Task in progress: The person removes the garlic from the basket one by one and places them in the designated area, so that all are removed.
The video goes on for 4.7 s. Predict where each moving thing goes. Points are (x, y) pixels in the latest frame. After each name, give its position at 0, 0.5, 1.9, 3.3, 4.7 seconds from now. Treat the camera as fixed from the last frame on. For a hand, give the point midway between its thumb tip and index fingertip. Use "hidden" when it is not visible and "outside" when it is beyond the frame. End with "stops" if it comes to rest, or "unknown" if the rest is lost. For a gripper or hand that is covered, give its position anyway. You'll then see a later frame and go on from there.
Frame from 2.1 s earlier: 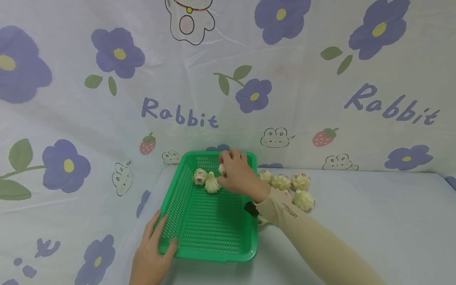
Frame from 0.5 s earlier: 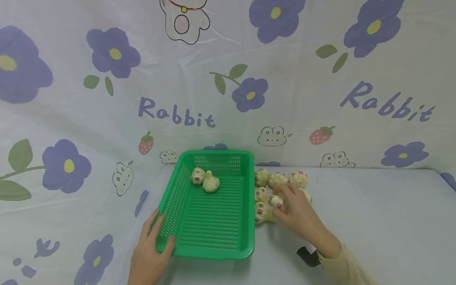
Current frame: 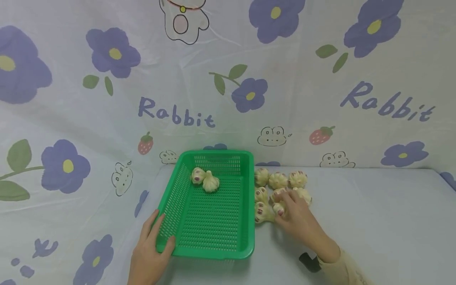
right hand: (277, 202) (276, 205) (276, 202) (273, 190) (217, 181)

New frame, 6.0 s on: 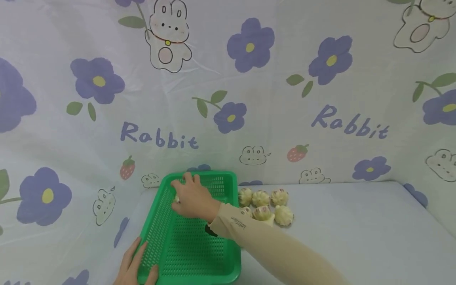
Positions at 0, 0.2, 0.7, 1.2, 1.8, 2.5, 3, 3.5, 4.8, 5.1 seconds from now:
white garlic bulb: (193, 203) (193, 203) (193, 203) (193, 203) (193, 199) (191, 200) (191, 197) (190, 197) (226, 212) (241, 218)
right hand: (184, 188) (181, 189) (187, 194) (193, 201) (195, 203) (195, 202) (195, 199) (194, 197) (227, 212) (241, 215)

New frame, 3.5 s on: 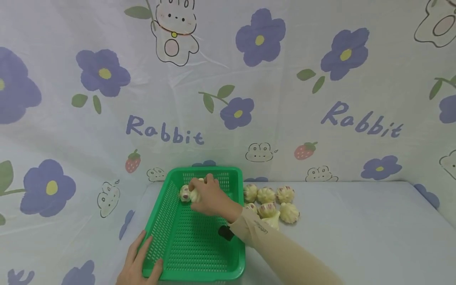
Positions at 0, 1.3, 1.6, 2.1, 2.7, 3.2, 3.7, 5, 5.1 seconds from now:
white garlic bulb: (196, 193) (232, 210) (247, 216) (268, 221) (288, 219) (293, 222) (290, 228) stops
right hand: (199, 192) (232, 208) (246, 212) (265, 216) (284, 214) (287, 217) (284, 222) (282, 218) (283, 216)

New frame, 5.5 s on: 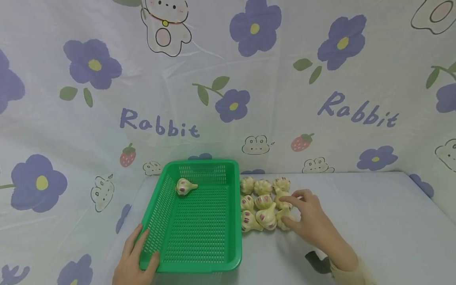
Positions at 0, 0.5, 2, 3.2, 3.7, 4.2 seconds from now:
right hand: (280, 204) (277, 204) (216, 195) (187, 193) (185, 191) (187, 185)

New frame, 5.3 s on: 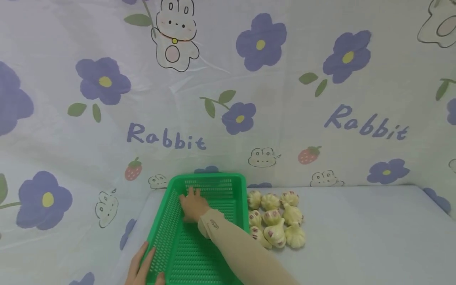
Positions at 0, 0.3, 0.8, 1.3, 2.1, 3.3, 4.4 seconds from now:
white garlic bulb: hidden hidden (183, 196) (180, 198) (195, 198) (241, 212) (267, 248)
right hand: (192, 202) (193, 199) (190, 200) (189, 199) (201, 194) (240, 205) (260, 235)

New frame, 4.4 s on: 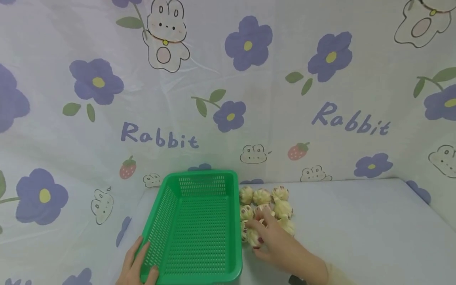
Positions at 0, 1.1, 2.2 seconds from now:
white garlic bulb: (254, 237) (247, 256) (247, 257)
right hand: (250, 227) (239, 246) (243, 244)

